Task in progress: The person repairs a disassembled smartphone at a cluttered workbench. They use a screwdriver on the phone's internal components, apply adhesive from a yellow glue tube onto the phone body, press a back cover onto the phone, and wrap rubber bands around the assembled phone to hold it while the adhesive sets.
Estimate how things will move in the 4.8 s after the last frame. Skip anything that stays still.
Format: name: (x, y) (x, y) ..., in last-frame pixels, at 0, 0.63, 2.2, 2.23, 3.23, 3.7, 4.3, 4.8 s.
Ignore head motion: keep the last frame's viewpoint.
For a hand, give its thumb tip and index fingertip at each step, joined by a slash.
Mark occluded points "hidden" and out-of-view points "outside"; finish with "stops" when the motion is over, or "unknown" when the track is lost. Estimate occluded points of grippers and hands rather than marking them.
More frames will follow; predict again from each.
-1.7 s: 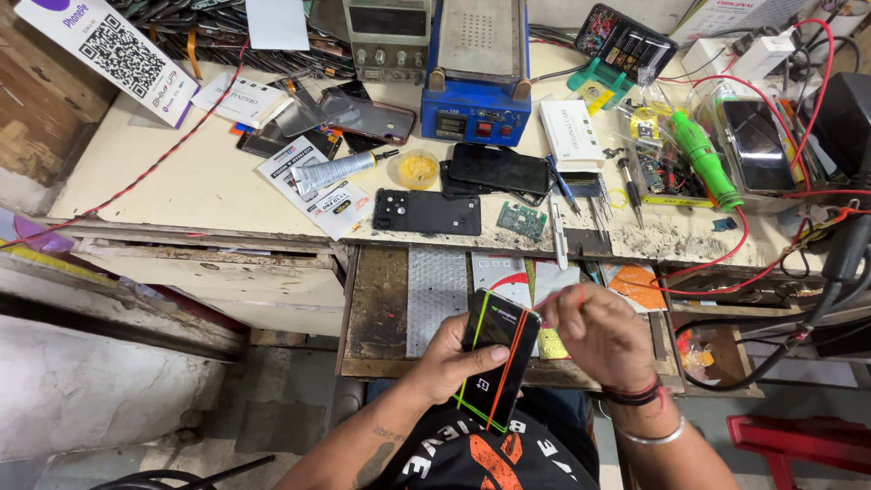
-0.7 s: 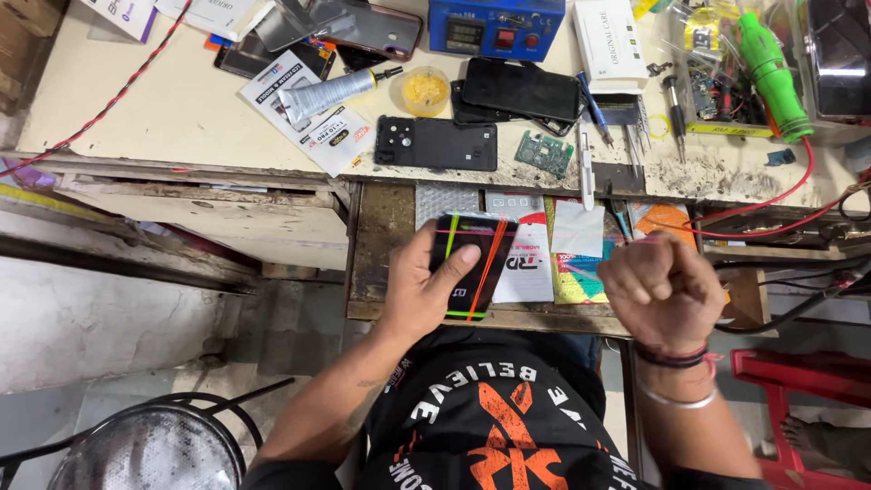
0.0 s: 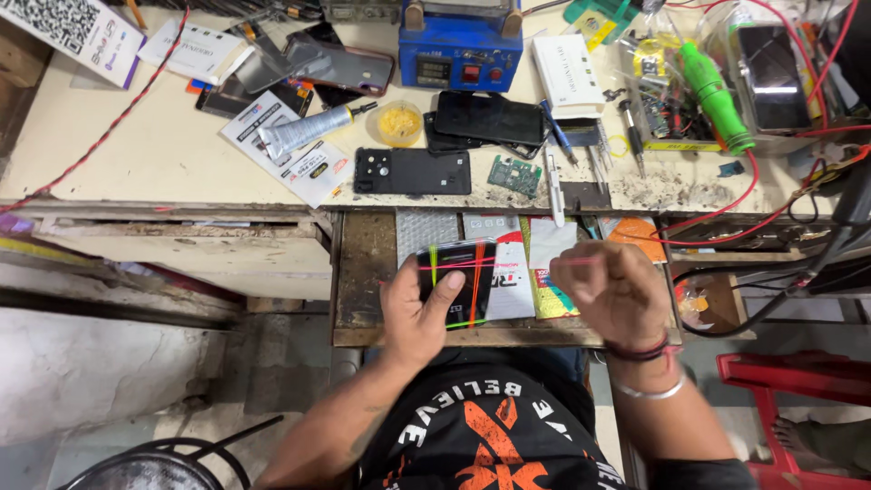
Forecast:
black smartphone wrapped in rubber bands: (457, 283) (490, 334) (446, 285) (450, 286) (493, 273) (481, 271) (487, 279) (494, 283)
PhonePe QR code stand: (68, 24) hidden hidden hidden outside outside hidden hidden
pink rubber band: (457, 264) (493, 334) hidden hidden (525, 253) (516, 250) (520, 260) (530, 264)
left hand: (462, 271)/(457, 263) (490, 347)/(480, 328) (455, 293)/(452, 296) (456, 293)/(454, 297) outside outside unknown
right hand: (634, 258)/(585, 273) (502, 358)/(482, 313) (476, 301)/(469, 284) (477, 300)/(471, 283) (523, 260)/(517, 257) (514, 257)/(506, 256) (520, 267)/(512, 266) (529, 271)/(520, 268)

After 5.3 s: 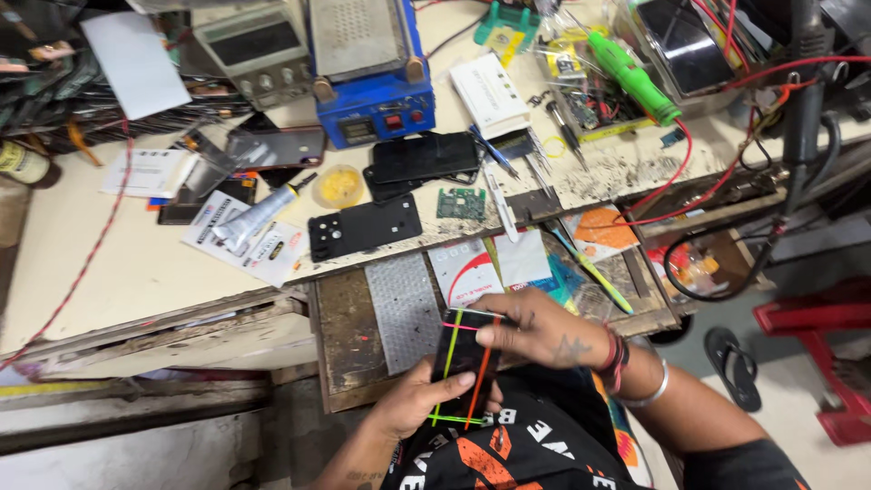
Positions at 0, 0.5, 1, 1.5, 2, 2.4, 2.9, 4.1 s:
black smartphone wrapped in rubber bands: (464, 366) (426, 351) (446, 341) (443, 351) (447, 352) (472, 370) (455, 335) (430, 328)
pink rubber band: (465, 328) (423, 314) (440, 309) (435, 317) (451, 318) (485, 347) (464, 303) (411, 291)
yellow rubber band: (555, 147) (525, 217) (487, 303) (480, 311) (510, 308) (497, 333) (470, 329) (493, 290)
left hand: (469, 376)/(487, 370) (442, 360)/(455, 344) (459, 352)/(471, 329) (454, 358)/(463, 334) (461, 360)/(472, 336) (456, 363)/(484, 380) (444, 333)/(469, 349) (389, 339)/(462, 311)
right hand: (484, 338)/(475, 326) (555, 157)/(564, 152) (487, 304)/(493, 308) (487, 318)/(489, 324) (504, 335)/(484, 293) (496, 350)/(490, 336) (499, 380)/(487, 355) (563, 264)/(518, 236)

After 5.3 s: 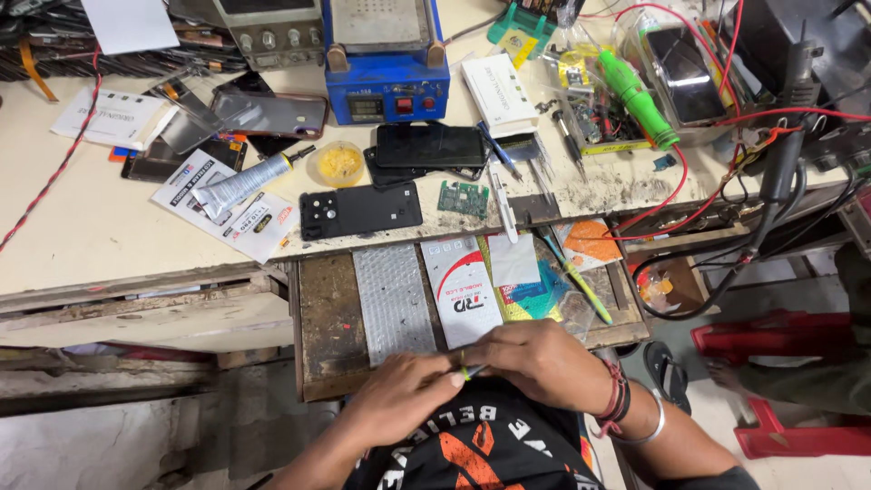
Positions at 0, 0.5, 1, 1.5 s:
black smartphone wrapped in rubber bands: (463, 370) (456, 316) (406, 313) (380, 315)
pink rubber band: hidden (487, 369) (450, 349) (424, 357)
yellow rubber band: (463, 367) (477, 336) (428, 327) (405, 335)
left hand: (455, 374)/(451, 391) (447, 352)/(465, 319) (418, 314)/(438, 298) (391, 321)/(393, 306)
right hand: (493, 377)/(472, 359) (489, 341)/(483, 319) (653, 319)/(644, 315) (675, 298)/(671, 301)

